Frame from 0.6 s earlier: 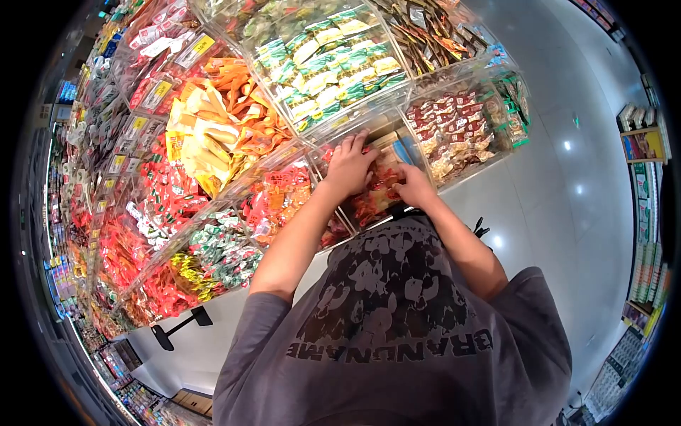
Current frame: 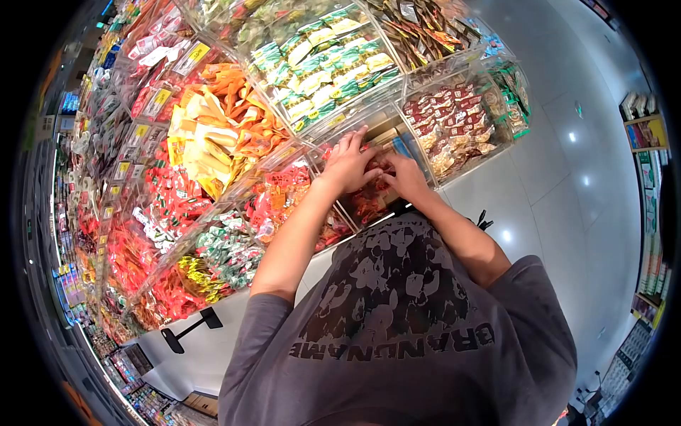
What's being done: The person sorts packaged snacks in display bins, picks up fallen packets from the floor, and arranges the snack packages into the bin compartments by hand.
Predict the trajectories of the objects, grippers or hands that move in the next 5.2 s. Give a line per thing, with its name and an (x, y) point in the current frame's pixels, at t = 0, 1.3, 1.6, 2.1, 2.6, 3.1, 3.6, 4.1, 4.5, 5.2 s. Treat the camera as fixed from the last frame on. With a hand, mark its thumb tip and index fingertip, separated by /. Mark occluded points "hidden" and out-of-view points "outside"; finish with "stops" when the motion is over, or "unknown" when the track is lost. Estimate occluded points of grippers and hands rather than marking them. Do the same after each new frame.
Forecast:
small red-orange snack packet: hidden hidden (313, 236) (281, 264) (370, 223) (380, 183) (377, 177) (376, 177) (372, 172) (372, 172)
left hand: (374, 168)/(380, 147) (314, 224)/(291, 216) (319, 241)/(309, 228) (290, 258)/(272, 254) (357, 205)/(360, 192) (388, 187)/(380, 181) (375, 187)/(366, 185) (370, 182)/(371, 183) (364, 185)/(372, 187) (369, 191)/(370, 188)
right hand: (383, 175)/(385, 162) (379, 178)/(370, 145) (378, 180)/(370, 147) (377, 180)/(370, 149) (379, 178)/(368, 152) (380, 178)/(371, 149) (386, 175)/(373, 149) (381, 186)/(369, 152) (388, 180)/(371, 145) (387, 201)/(371, 145)

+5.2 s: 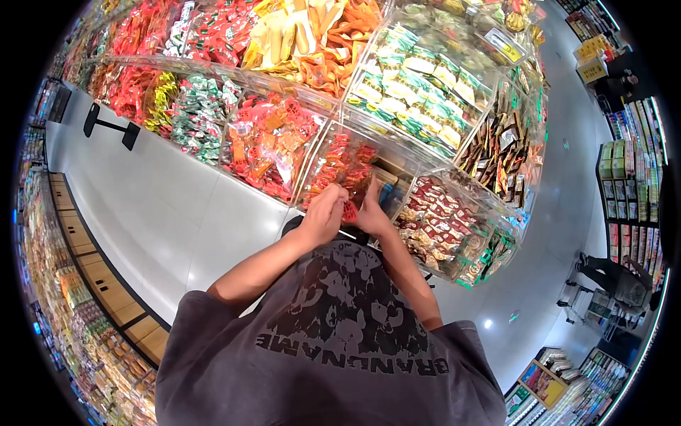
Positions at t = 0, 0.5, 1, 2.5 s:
small red-orange snack packet: (348, 211) (335, 231) (350, 249) (348, 202)
left hand: (338, 195)/(341, 195) (341, 244)/(348, 244) (352, 258)/(356, 236) (340, 208)/(349, 196)
right hand: (337, 214)/(373, 170) (344, 204)/(372, 174) (349, 190)/(370, 175) (354, 198)/(366, 174)

